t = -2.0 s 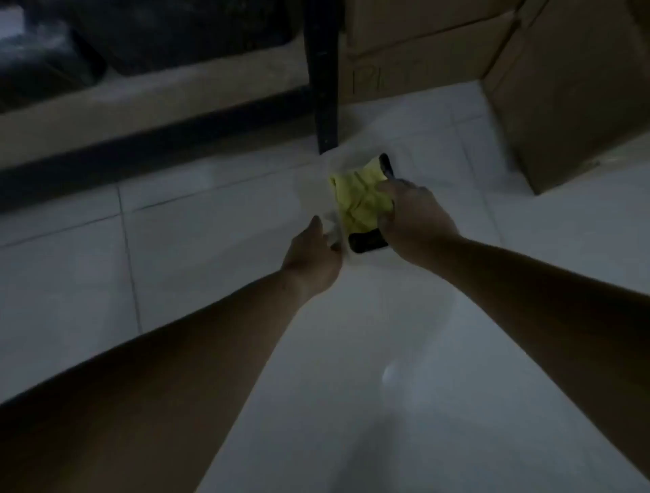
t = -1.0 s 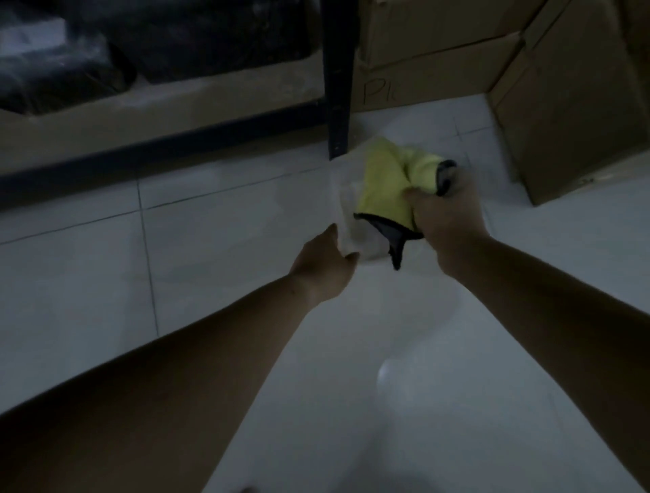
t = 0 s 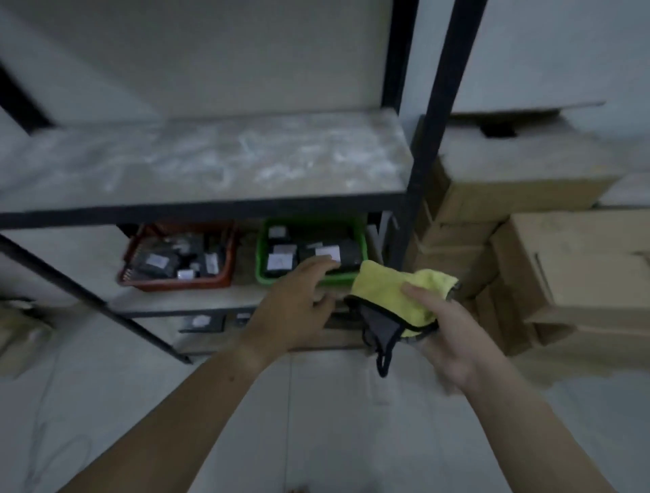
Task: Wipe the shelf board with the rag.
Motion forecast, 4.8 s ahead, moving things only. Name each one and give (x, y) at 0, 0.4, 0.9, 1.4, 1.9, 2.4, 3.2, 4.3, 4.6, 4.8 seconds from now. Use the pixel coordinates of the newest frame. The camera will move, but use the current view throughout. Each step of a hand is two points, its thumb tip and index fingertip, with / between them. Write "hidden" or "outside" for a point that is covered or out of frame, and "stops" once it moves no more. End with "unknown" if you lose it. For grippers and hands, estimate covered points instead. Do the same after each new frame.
yellow rag with black trim: (394, 302) (391, 212) (367, 116) (316, 153) (351, 133) (379, 132) (325, 133) (378, 106) (314, 142) (386, 116)
left hand: (330, 293)/(336, 260) (269, 229)/(283, 209) (271, 195)/(278, 191) (273, 194)/(282, 191) stops
right hand: (402, 287)/(394, 283) (396, 212)/(389, 209) (364, 119)/(374, 96) (331, 163)/(321, 149) (364, 144)/(358, 128) (377, 149)/(379, 138) (339, 139)/(334, 126) (378, 120)/(385, 109) (332, 141)/(318, 131) (389, 130)/(395, 112)

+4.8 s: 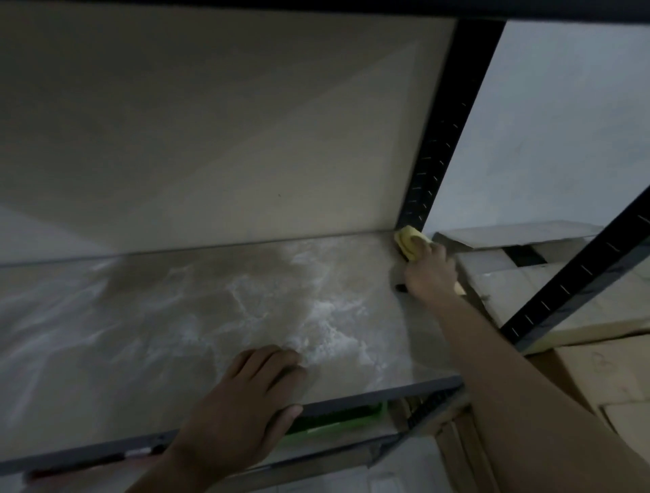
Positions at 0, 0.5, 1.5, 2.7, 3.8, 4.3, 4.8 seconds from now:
yellow rag with black trim: (411, 244) (406, 247) (390, 236) (299, 266) (394, 322) (387, 276) (401, 274)
left hand: (297, 403)/(304, 374) (298, 408)/(303, 378) (296, 411)/(304, 378) (297, 405)/(303, 378) (225, 415)/(213, 349) (226, 416)/(214, 349) (223, 417)/(210, 353)
right hand: (420, 264)/(421, 239) (411, 254)/(414, 235) (393, 253)/(391, 237) (311, 259)/(296, 240) (392, 340)/(395, 310) (389, 278)/(384, 257) (412, 279)/(402, 255)

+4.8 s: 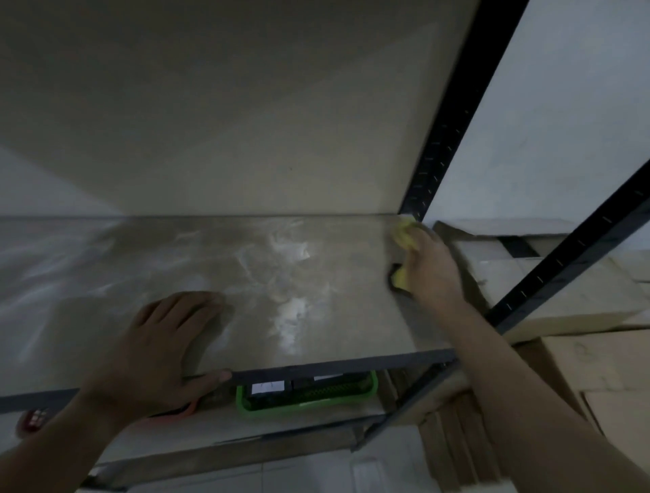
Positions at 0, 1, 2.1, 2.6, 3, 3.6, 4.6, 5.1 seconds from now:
yellow rag with black trim: (404, 252) (326, 233) (314, 257) (343, 246) (364, 238) (392, 227) (369, 285) (329, 319)
right hand: (415, 258)/(406, 235) (337, 257)/(319, 238) (329, 262)/(310, 235) unknown

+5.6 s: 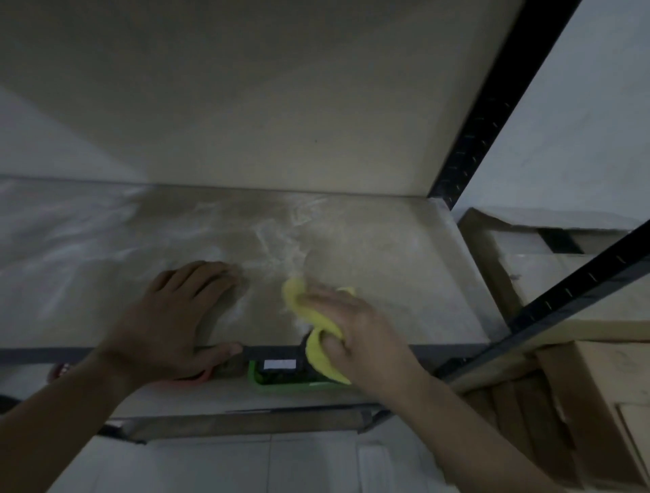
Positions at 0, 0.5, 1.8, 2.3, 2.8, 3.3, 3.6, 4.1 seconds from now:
yellow rag with black trim: (315, 325) (301, 303) (404, 207) (277, 223) (254, 234) (392, 217) (399, 211) (393, 217)
right hand: (330, 333)/(297, 294) (316, 309)/(295, 270) (399, 214)/(407, 188) (290, 227)/(269, 206) (267, 230)/(248, 209) (392, 229)/(391, 231) (406, 217)/(407, 190) (401, 225)/(398, 205)

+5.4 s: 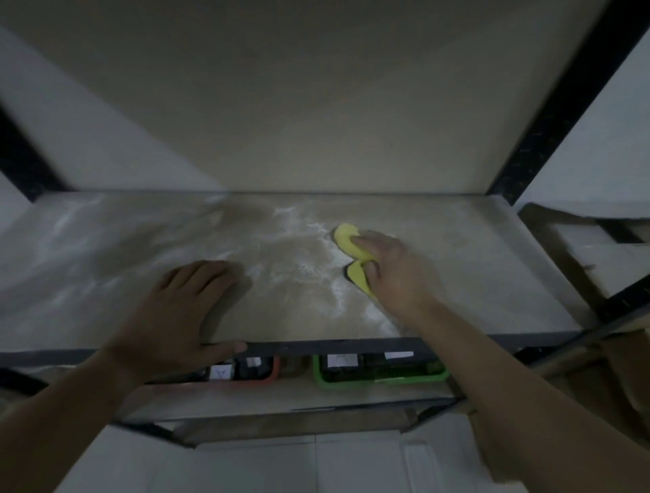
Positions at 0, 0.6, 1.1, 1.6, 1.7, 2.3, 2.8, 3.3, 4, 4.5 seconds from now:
yellow rag with black trim: (352, 254) (472, 268) (323, 267) (478, 221) (476, 236) (325, 241) (461, 232) (494, 222) (345, 222) (374, 233)
right hand: (371, 260)/(355, 235) (477, 279)/(473, 255) (315, 294)/(314, 263) (481, 228)/(471, 214) (483, 243)/(478, 225) (340, 242)/(320, 224) (467, 252)/(467, 232) (502, 236)/(498, 217) (364, 226)/(349, 224) (397, 240)/(383, 227)

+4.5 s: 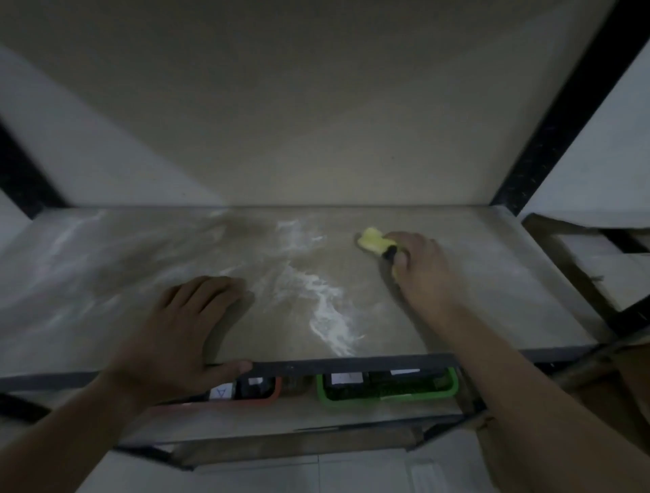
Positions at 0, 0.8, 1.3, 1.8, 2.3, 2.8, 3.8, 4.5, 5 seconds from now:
yellow rag with black trim: (379, 246) (424, 237) (393, 275) (404, 276) (372, 330) (309, 286) (409, 229) (322, 216) (350, 225)
right hand: (403, 253)/(387, 241) (425, 252)/(429, 238) (413, 301)/(401, 267) (399, 278)/(405, 250) (375, 347)/(363, 292) (314, 291)/(312, 265) (409, 227)/(416, 214) (325, 212)/(323, 200) (359, 225)/(341, 206)

